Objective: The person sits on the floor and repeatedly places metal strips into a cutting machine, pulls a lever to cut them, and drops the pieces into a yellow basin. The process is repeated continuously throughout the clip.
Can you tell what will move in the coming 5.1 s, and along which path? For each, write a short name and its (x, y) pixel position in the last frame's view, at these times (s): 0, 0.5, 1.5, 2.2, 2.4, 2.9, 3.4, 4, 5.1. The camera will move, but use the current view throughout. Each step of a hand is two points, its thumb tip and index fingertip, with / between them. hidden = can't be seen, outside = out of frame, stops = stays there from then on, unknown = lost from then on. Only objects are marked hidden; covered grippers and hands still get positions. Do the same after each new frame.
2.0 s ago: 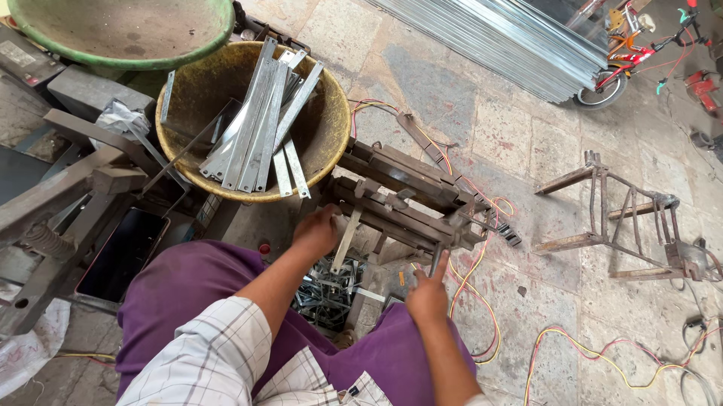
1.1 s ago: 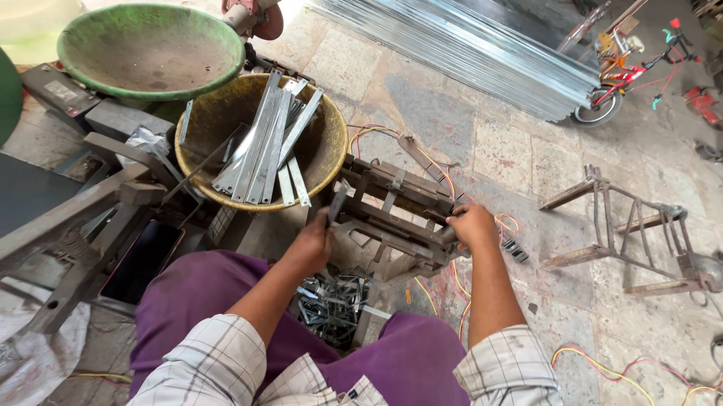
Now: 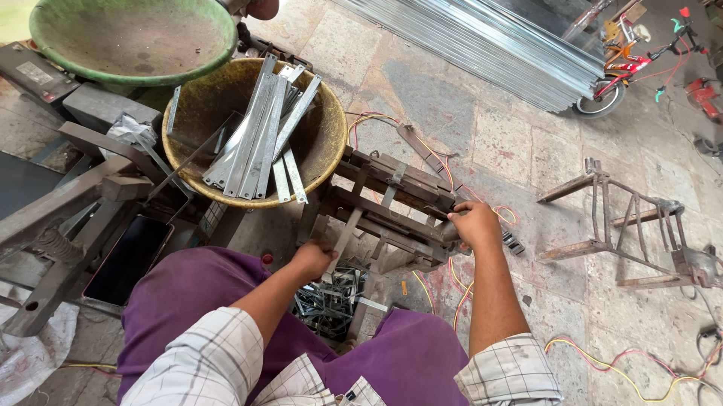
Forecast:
metal bending machine lever: (454, 218) (453, 217) (452, 222) (442, 257) (454, 231) (451, 220) (451, 222) (451, 219) (454, 217)
galvanized strip with end holes: (345, 239) (359, 206) (361, 206) (358, 220) (363, 208) (355, 243) hidden hidden hidden
galvanized strip with end holes: (272, 139) (272, 139) (272, 139) (272, 139) (272, 139) (272, 139) (272, 139) (269, 134) (348, 233)
left hand: (337, 254)/(335, 252) (353, 224)/(348, 232) (355, 221)/(349, 232) (342, 235)/(351, 219) (347, 230)/(352, 221) (342, 264)/(341, 258) (311, 180)/(317, 181) (270, 158)/(264, 148) (342, 249)/(339, 242)
right hand: (448, 216)/(454, 211) (448, 216)/(454, 211) (448, 222)/(453, 217) (429, 272)/(430, 266) (446, 234)/(451, 229) (444, 220)/(451, 211) (446, 220)/(453, 213) (445, 217)/(452, 211) (449, 215)/(455, 210)

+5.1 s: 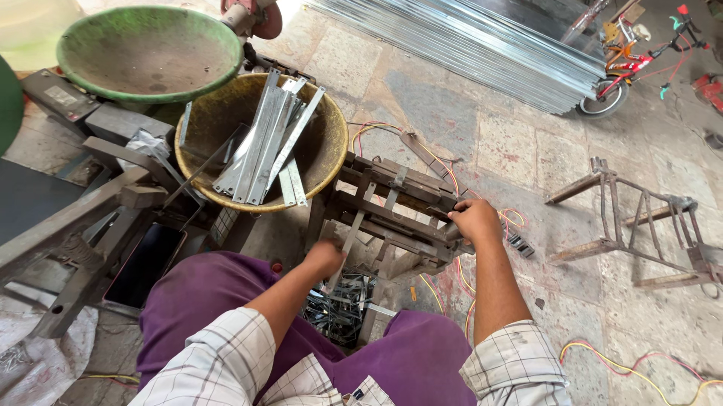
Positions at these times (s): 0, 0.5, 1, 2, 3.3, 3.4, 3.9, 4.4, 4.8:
metal bending machine lever: (455, 218) (457, 215) (457, 218) (455, 219) (453, 216) (453, 216) (454, 215) (453, 212) (445, 241)
galvanized strip with end holes: (351, 237) (355, 232) (358, 228) (364, 222) (337, 237) (341, 237) (355, 230) (361, 208) (361, 213)
left hand: (346, 253)/(343, 246) (349, 251)/(345, 241) (351, 247)/(349, 241) (355, 235)/(358, 212) (330, 262)/(328, 267) (332, 263)/(329, 266) (353, 244)/(350, 250) (358, 222)/(354, 232) (357, 220)/(354, 230)
right hand: (449, 215)/(456, 211) (450, 215)/(458, 209) (450, 216)/(456, 211) (448, 217)/(456, 215) (448, 212)/(454, 209) (447, 212)/(454, 209) (448, 211)/(455, 207) (448, 210)/(455, 206) (432, 257)/(438, 250)

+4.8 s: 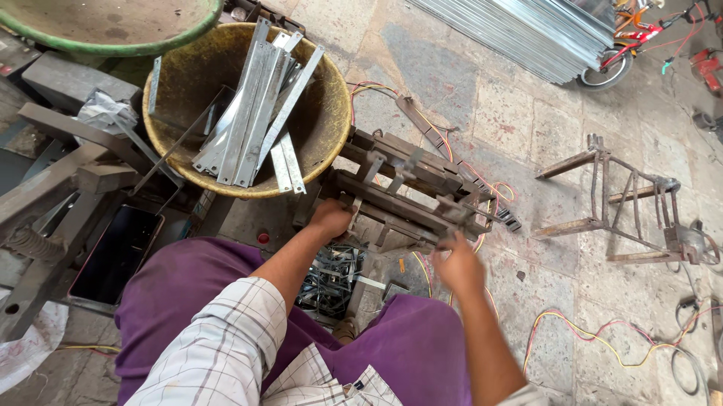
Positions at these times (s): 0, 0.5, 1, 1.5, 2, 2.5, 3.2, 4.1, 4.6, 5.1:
metal bending machine lever: (450, 236) (462, 229) (457, 204) (456, 204) (457, 204) (460, 202) (462, 199) (468, 212) stops
galvanized strip with end holes: (360, 200) (366, 198) (363, 216) (356, 237) hidden hidden hidden hidden hidden hidden
galvanized strip with end holes: (288, 107) (288, 107) (288, 107) (288, 107) (292, 102) (358, 220) (340, 233) (341, 215) (348, 210) (352, 209)
left hand: (356, 207)/(351, 217) (347, 228)/(356, 211) (339, 243)/(341, 234) (355, 250)/(364, 242) (284, 126)/(278, 117) (350, 246)/(349, 239) (326, 256)/(328, 249) (343, 223)/(341, 210) stops
right hand: (434, 252)/(441, 244) (456, 234)/(462, 233) (453, 204)/(461, 195) (456, 205)/(463, 196) (456, 204)/(462, 197) (458, 201)/(463, 196) (460, 197)/(466, 192) (508, 342)/(510, 329) (445, 352)/(449, 325) (467, 374)/(476, 341)

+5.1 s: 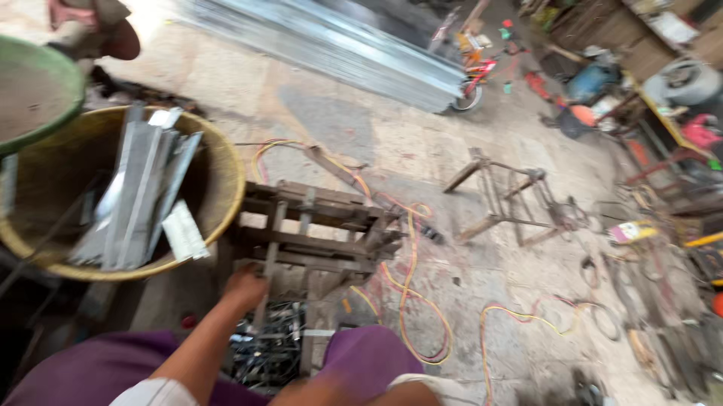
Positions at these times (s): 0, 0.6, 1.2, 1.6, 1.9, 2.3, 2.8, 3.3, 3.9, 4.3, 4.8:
metal bending machine lever: (381, 232) (381, 232) (381, 232) (381, 232) (381, 232) (382, 228) (372, 238) (369, 272) (373, 246) (369, 234) (369, 233)
galvanized strip with end holes: (270, 265) (261, 270) (257, 273) (261, 270) (261, 271) (261, 272) (261, 267) (260, 286) (259, 278) (248, 263) (261, 296)
left hand: (263, 281)/(257, 264) (255, 287)/(253, 272) (253, 283)/(255, 272) (261, 280)/(258, 267) (263, 277)/(256, 266) (263, 282)/(259, 271) (261, 280)/(256, 268) (254, 273)/(253, 268) (253, 278)/(264, 259) (251, 281)/(248, 274) (251, 322)/(249, 323)
right hand: (352, 397)/(358, 362) (436, 262)/(457, 259) (403, 271)/(427, 266) (365, 363)/(388, 352) (410, 380)/(413, 352) (380, 223)/(394, 213) (364, 254)/(375, 255) (360, 289)/(369, 262) (357, 259)/(370, 247) (360, 230)/(371, 226) (360, 229)/(369, 229)

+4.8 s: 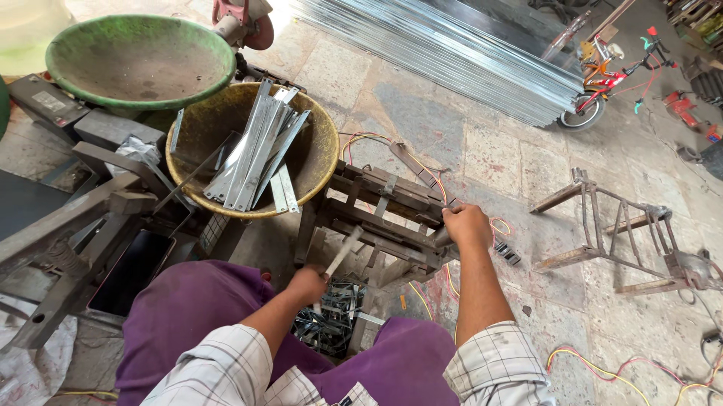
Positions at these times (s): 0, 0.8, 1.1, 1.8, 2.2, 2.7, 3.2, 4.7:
metal bending machine lever: (447, 222) (448, 220) (447, 219) (438, 262) (442, 225) (442, 228) (444, 227) (447, 225)
galvanized strip with end holes: (341, 256) (354, 221) (356, 218) (351, 227) (356, 209) (348, 268) hidden hidden
galvanized strip with end holes: (280, 156) (280, 156) (280, 156) (280, 156) (280, 156) (280, 156) (281, 153) (339, 259)
left hand: (328, 277)/(326, 278) (348, 233)/(350, 238) (350, 230)/(351, 238) (334, 228)/(337, 221) (344, 234)/(344, 227) (339, 280)/(338, 262) (280, 167)/(277, 164) (332, 264)/(336, 255)
right hand: (444, 212)/(452, 214) (446, 209)/(454, 213) (444, 212)/(455, 212) (422, 279)/(435, 257) (435, 226)/(438, 228) (433, 228)/(438, 224) (435, 226)/(440, 227) (440, 219)/(446, 221)

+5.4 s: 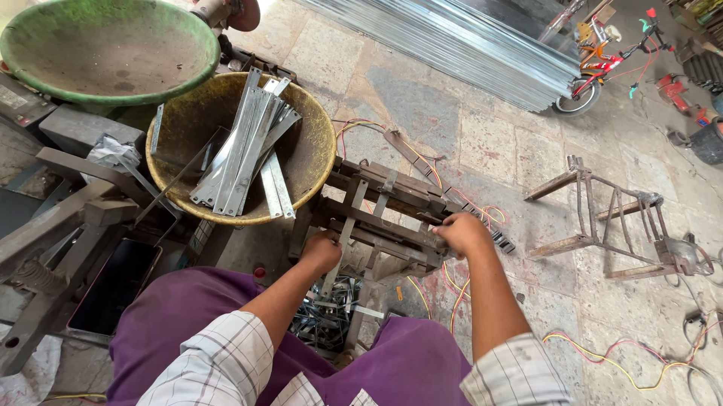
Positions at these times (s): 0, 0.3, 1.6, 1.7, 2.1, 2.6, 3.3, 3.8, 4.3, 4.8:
metal bending machine lever: (441, 230) (436, 250) (454, 221) (455, 221) (452, 219) (451, 218) (440, 262) (451, 216) stops
galvanized strip with end holes: (345, 237) (341, 246) (339, 227) (339, 252) (339, 242) (354, 217) (355, 221) (355, 208) (357, 210) (358, 278)
left hand: (340, 246)/(337, 242) (337, 241)/(337, 240) (329, 244)/(329, 240) (328, 268)/(330, 264) (334, 251)/(333, 248) (345, 235)/(345, 236) (335, 226)/(336, 222) (343, 231)/(347, 224) (350, 234)/(349, 228) (338, 280)/(342, 274)
right hand: (434, 232)/(443, 229) (421, 271)/(434, 252) (453, 223)/(455, 210) (454, 222)/(455, 211) (446, 218)/(454, 210) (444, 222)/(454, 214) (417, 288)/(424, 266) (448, 216)/(451, 210) (443, 210)/(449, 203) (444, 208)/(450, 202)

